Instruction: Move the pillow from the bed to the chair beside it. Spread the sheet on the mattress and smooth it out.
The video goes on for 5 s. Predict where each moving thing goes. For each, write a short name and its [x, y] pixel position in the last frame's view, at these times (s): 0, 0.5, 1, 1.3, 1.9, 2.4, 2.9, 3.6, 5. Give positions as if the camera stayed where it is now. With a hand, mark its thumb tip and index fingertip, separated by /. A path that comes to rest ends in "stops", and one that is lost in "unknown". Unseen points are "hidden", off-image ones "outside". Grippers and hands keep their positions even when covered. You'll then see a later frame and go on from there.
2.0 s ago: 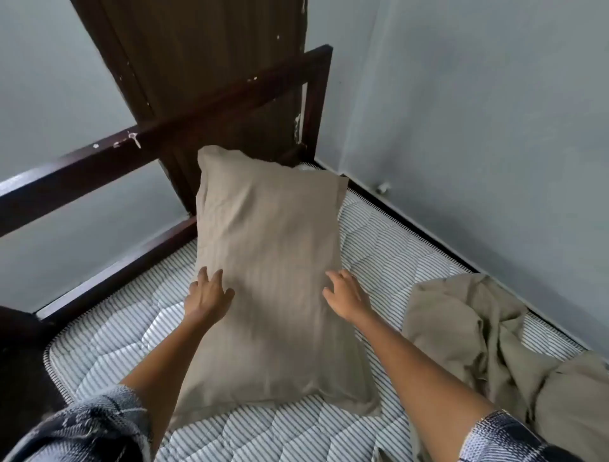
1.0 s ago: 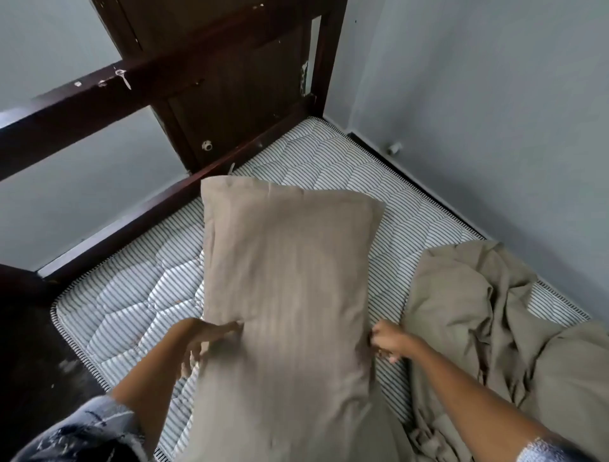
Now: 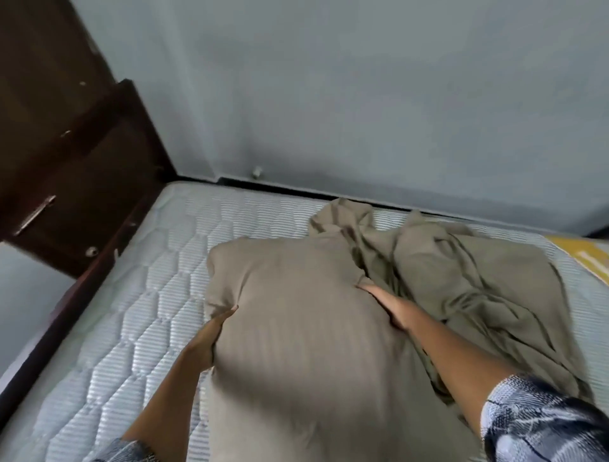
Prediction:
beige pillow: [306, 351] [422, 372] [480, 404] [521, 393] outside outside outside outside outside
left hand: [239, 310]/[250, 317] [367, 327]/[362, 330] [429, 338]/[425, 339] [479, 322]/[470, 321] [585, 327]/[562, 321] outside outside outside outside
right hand: [351, 284]/[354, 291] [488, 357]/[482, 353] [566, 393]/[558, 384] outside/[599, 384] outside outside outside outside outside

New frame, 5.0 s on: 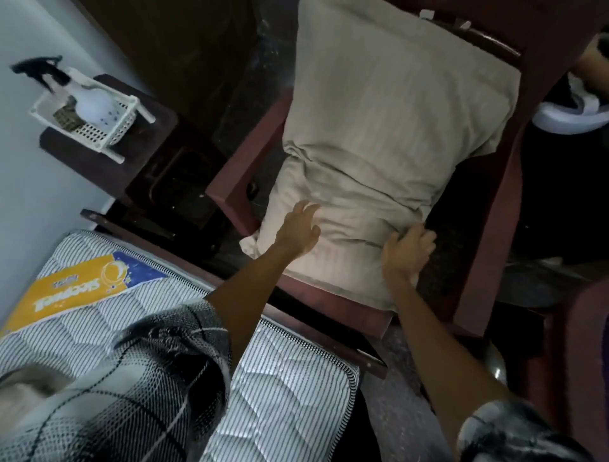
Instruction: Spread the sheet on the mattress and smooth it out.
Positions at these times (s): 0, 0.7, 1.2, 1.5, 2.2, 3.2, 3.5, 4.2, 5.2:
beige bed sheet: [24, 400] [24, 400] [24, 400] [24, 400] [24, 400] outside outside hidden hidden
left hand: [313, 225]/[317, 203] outside outside outside outside outside outside unknown
right hand: [399, 235]/[411, 233] [174, 431]/[179, 442] outside outside outside outside outside unknown

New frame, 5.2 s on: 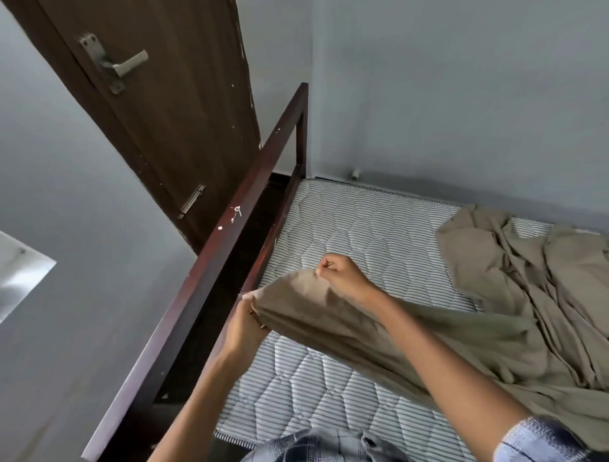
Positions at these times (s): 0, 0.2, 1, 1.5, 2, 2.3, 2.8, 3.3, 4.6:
beige bed sheet: [519, 329] [526, 329] [545, 336] [543, 334] [548, 334] [542, 328] [541, 331] [531, 333] [532, 337]
left hand: [256, 291]/[279, 291] [314, 290]/[314, 292] [342, 297]/[357, 304] [337, 304]/[342, 286] [351, 313]/[352, 309] [312, 287]/[324, 288] [346, 301]/[349, 306] [338, 298]/[350, 298] [349, 300]/[342, 309]
right hand: [317, 270]/[319, 276] [294, 292]/[290, 292] [339, 306]/[344, 297] [349, 306]/[352, 309] [371, 323]/[361, 311] [385, 307]/[394, 310] [376, 325]/[373, 320] [349, 305]/[354, 297] [372, 314]/[369, 305]

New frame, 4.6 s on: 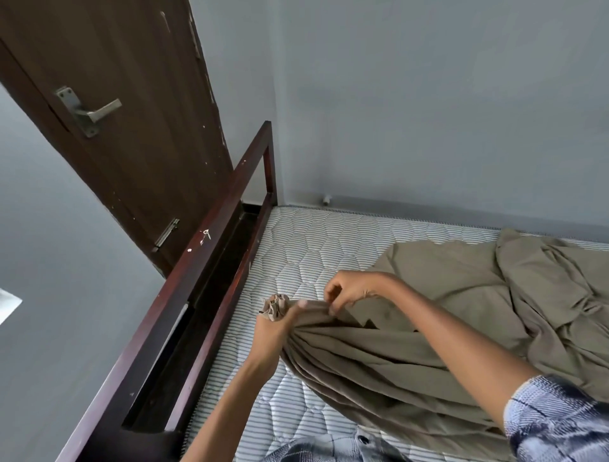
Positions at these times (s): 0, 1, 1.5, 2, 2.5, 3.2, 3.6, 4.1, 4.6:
beige bed sheet: [485, 329] [482, 331] [484, 331] [486, 331] [487, 333] [485, 332] [485, 331] [480, 329] [418, 289]
left hand: [306, 300]/[301, 309] [307, 311]/[293, 312] [318, 305]/[310, 305] [307, 312]/[304, 301] [324, 309]/[316, 301] [317, 290]/[313, 296] [294, 283]/[294, 296] [287, 287]/[295, 274] [265, 278]/[268, 278]
right hand: [332, 315]/[328, 307] [349, 287]/[348, 293] [313, 295]/[313, 298] [373, 280]/[362, 282] [345, 268]/[350, 259] [325, 283]/[326, 276] [333, 279]/[337, 273] [334, 277]/[323, 287] [299, 305]/[281, 278]

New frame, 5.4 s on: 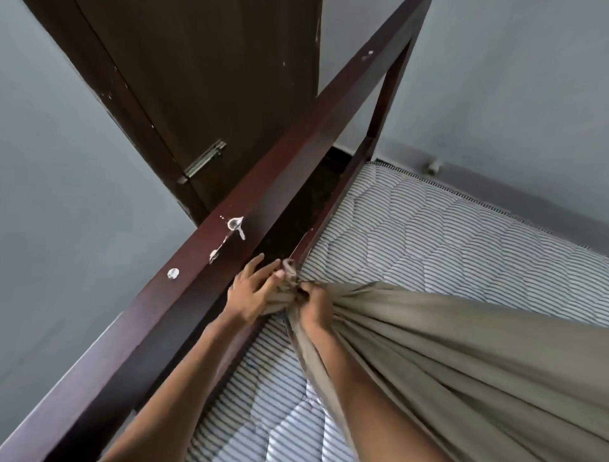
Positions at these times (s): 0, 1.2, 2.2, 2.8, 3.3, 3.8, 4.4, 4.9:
beige bed sheet: [485, 376] [429, 351] [413, 327] [405, 334] [398, 339] [401, 346] [411, 360] [414, 400]
left hand: [284, 269]/[282, 260] [273, 309]/[269, 295] [245, 286]/[247, 284] unknown
right hand: [306, 295]/[297, 294] [292, 316]/[296, 303] [251, 273]/[251, 275] unknown

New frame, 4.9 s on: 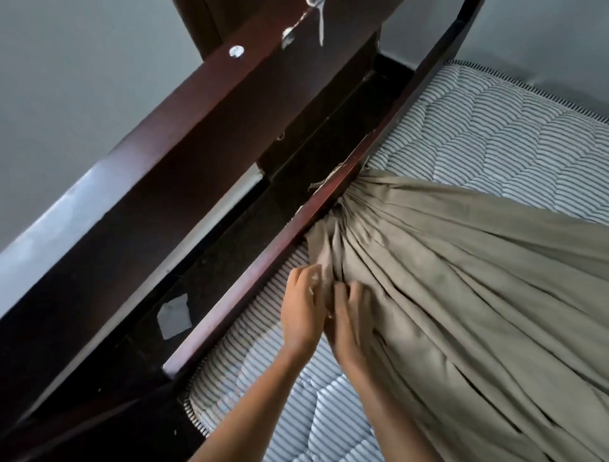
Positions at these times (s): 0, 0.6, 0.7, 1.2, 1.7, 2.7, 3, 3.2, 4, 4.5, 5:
beige bed sheet: [476, 314] [468, 322] [460, 319] [420, 331] [392, 340] [371, 331] [373, 333] [387, 354] stops
left hand: [318, 280]/[327, 267] [275, 287]/[274, 288] [265, 295]/[264, 301] [216, 350]/[219, 347] [177, 403]/[183, 396] unknown
right hand: [325, 312]/[331, 304] [336, 352]/[330, 346] [340, 355]/[331, 359] [300, 412]/[292, 410] [281, 461]/[277, 460] [279, 461]/[276, 454] outside/[279, 450] outside outside outside [109, 258]/[88, 263]

